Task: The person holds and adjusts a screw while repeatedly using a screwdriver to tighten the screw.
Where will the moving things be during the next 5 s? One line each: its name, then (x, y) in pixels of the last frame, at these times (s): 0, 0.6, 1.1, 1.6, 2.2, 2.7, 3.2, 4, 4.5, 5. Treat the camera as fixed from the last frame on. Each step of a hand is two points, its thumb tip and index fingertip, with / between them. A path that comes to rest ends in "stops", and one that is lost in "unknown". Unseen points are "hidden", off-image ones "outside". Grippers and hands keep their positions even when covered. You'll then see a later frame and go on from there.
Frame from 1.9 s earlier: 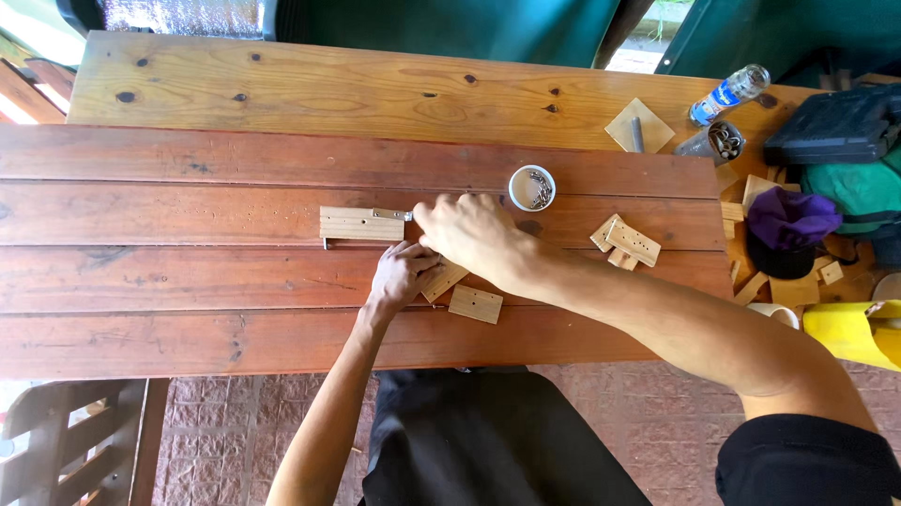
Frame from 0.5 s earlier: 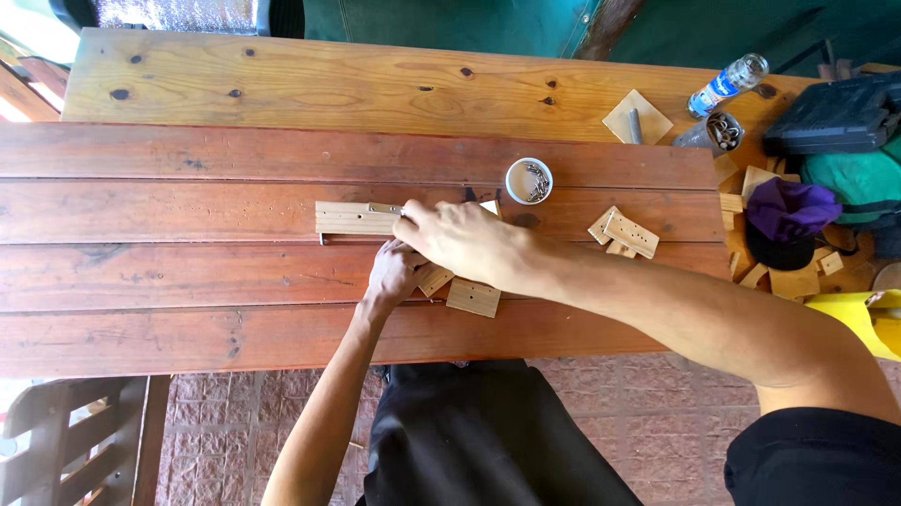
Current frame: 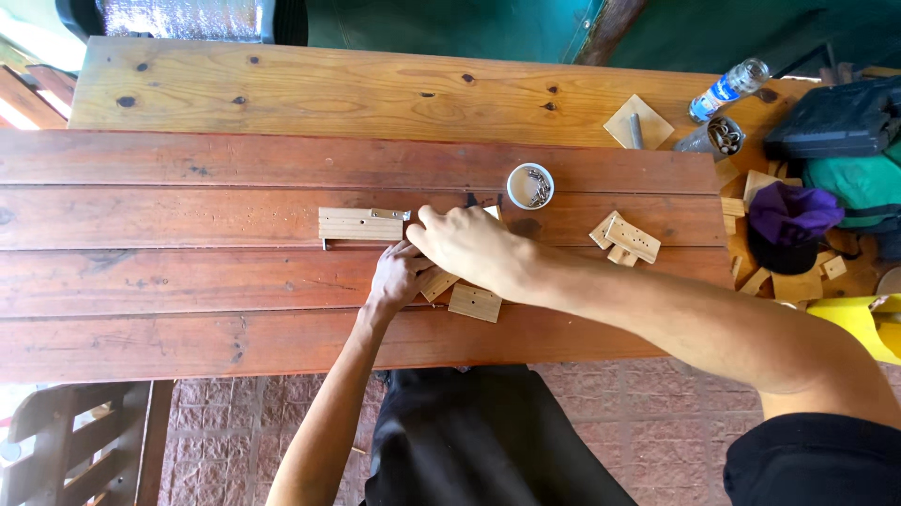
right hand: (435, 242)/(428, 234) (443, 243)/(428, 239) (445, 245)/(439, 243) (461, 252)/(469, 251) (469, 257)/(478, 258) (470, 247)/(480, 251) (464, 248)/(462, 239) (466, 244)/(475, 250) (470, 262)/(467, 264) (466, 239)/(470, 226)

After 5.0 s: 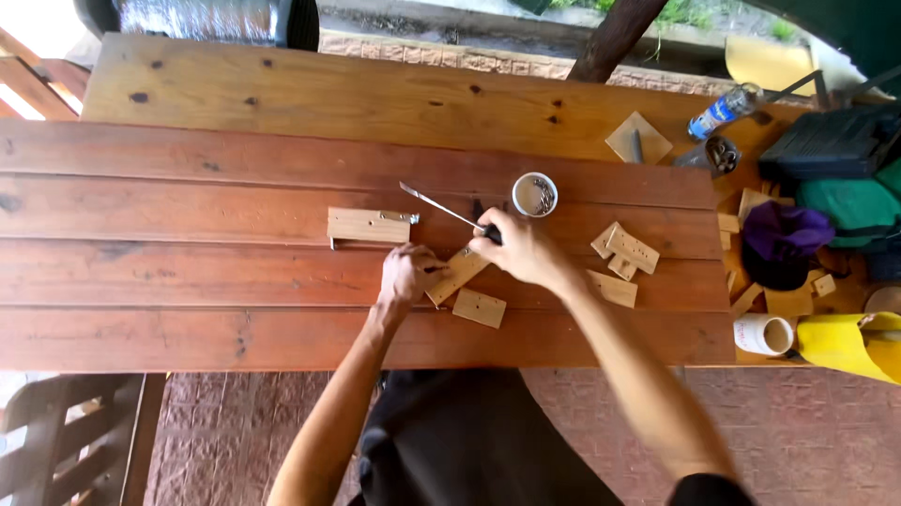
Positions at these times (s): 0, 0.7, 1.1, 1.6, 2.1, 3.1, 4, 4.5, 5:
screwdriver with black and green handle: (462, 219) (442, 240) (447, 235) (460, 238) (493, 258) (491, 258) (479, 255) hidden hidden
left hand: (445, 272)/(444, 265) (435, 272)/(445, 254) (444, 271)/(446, 239) (444, 273)/(443, 264) stops
right hand: (478, 242)/(482, 229) (442, 262)/(444, 257) (443, 259)/(446, 255) (452, 257)/(461, 253) (506, 265)/(510, 250) (510, 265)/(508, 253) (497, 257)/(489, 254) (444, 254)/(443, 244) (450, 242)/(438, 231)

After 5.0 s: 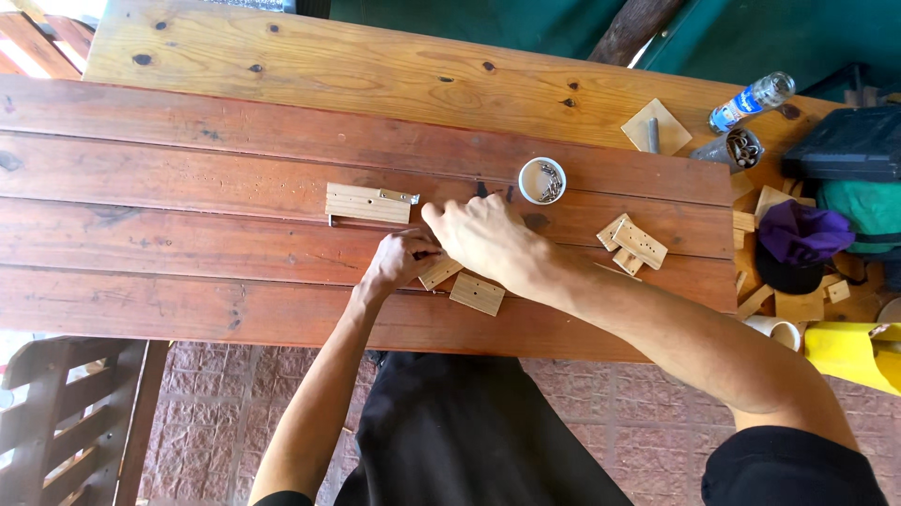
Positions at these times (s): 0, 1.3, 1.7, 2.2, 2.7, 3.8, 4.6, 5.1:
left hand: (442, 259)/(442, 251) (439, 261)/(428, 258) (444, 261)/(437, 256) (441, 263)/(430, 262) (441, 261)/(436, 256) (436, 261)/(424, 255) (435, 261)/(429, 257) (440, 261)/(445, 253)
right hand: (448, 231)/(437, 218) (440, 226)/(446, 237) (435, 232)/(438, 225) (441, 238)/(430, 232) (438, 225)/(435, 229) (434, 234)/(435, 243) (446, 230)/(447, 241) (468, 224)/(467, 236)

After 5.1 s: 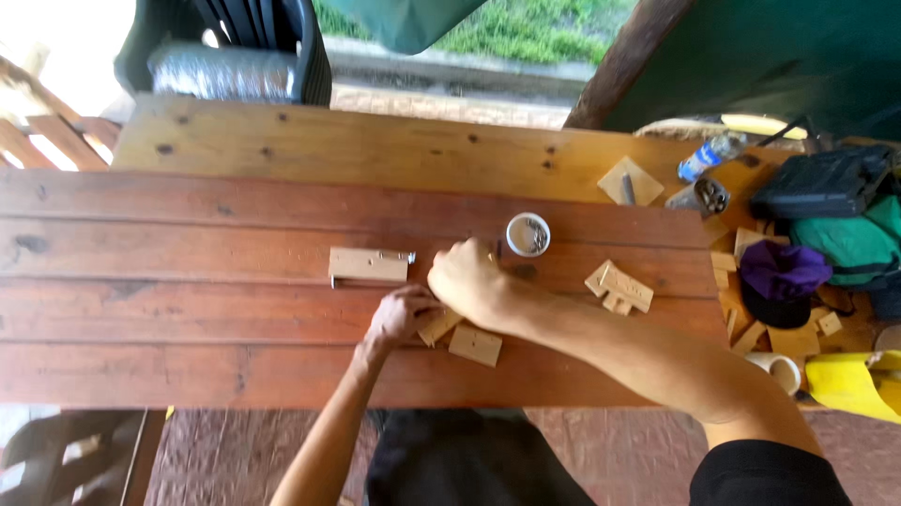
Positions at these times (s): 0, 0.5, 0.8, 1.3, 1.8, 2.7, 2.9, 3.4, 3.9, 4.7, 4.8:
screwdriver with black and green handle: hidden (471, 276) (453, 273) (446, 270) (448, 270) (455, 289) (445, 291) (453, 301) (454, 304) (446, 301) (446, 301)
left hand: (435, 313)/(440, 305) (431, 306)/(441, 294) (425, 302)/(429, 295) (431, 308)/(436, 301) (433, 314)/(437, 295) (430, 316)/(427, 312) (428, 317)/(422, 316) stops
right hand: (458, 276)/(458, 287) (489, 277)/(487, 271) (475, 297)/(470, 281) (455, 297)/(452, 285) (456, 299)/(452, 285) (430, 283)/(440, 315) (424, 292)/(435, 319) (430, 294)/(439, 321) (429, 294)/(438, 323) (421, 298)/(429, 323) (423, 295)/(430, 321)

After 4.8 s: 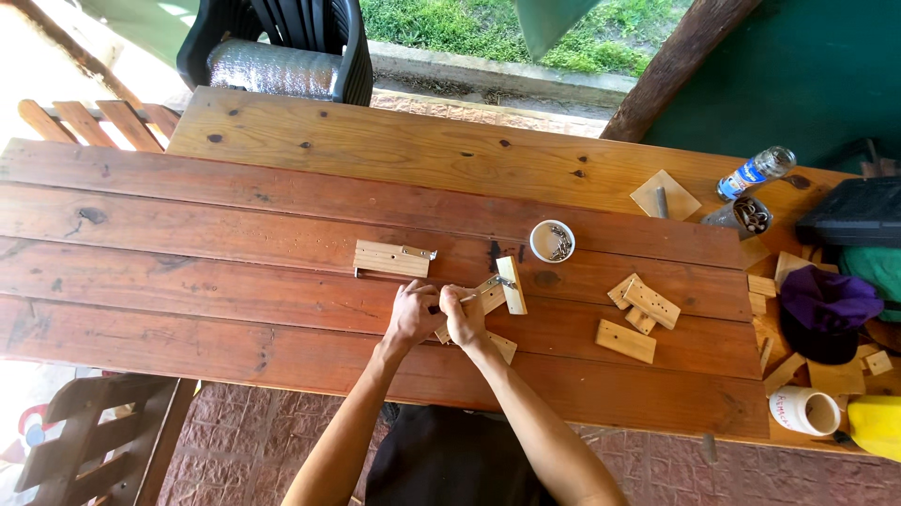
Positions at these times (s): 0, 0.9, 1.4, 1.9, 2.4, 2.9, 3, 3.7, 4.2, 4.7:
screwdriver with black and green handle: (466, 299) (458, 286) (470, 296) (471, 307) (479, 310) (477, 316) (472, 296) (475, 308) (475, 311) (496, 274)
left hand: (445, 315)/(437, 315) (446, 310)/(441, 314) (447, 314)/(442, 314) (446, 314)/(441, 311) (448, 314)/(444, 309) (444, 312)/(442, 308) (443, 315)/(439, 310) (446, 314)/(444, 309) (447, 313)/(446, 307) (451, 313)/(452, 304)
right hand: (444, 291)/(449, 318) (445, 282)/(451, 309) (445, 295)/(448, 317) (452, 290)/(454, 316) (459, 292)/(457, 319) (457, 295)/(453, 321) (447, 294)/(450, 323) (456, 292)/(451, 317) (458, 292)/(453, 320) (479, 277)/(477, 294)

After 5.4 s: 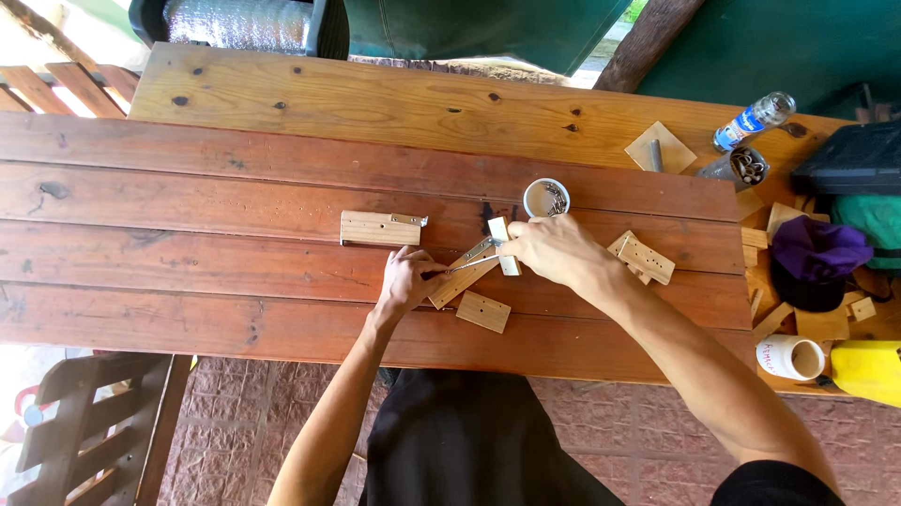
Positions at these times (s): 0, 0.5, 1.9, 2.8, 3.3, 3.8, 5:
screwdriver with black and green handle: (489, 259) (483, 255) hidden hidden hidden hidden (466, 256)
left hand: (446, 278)/(445, 270) (445, 278)/(445, 270) (446, 276)/(445, 270) (440, 279)/(429, 281) (441, 281)/(434, 280) (448, 278)/(447, 271) (441, 279)/(442, 269)
right hand: (522, 255)/(522, 259) (512, 246)/(511, 256) (446, 228)/(446, 231) (447, 258)/(448, 269) (455, 259)/(459, 269) (453, 242)/(456, 249) (481, 278)/(484, 271)

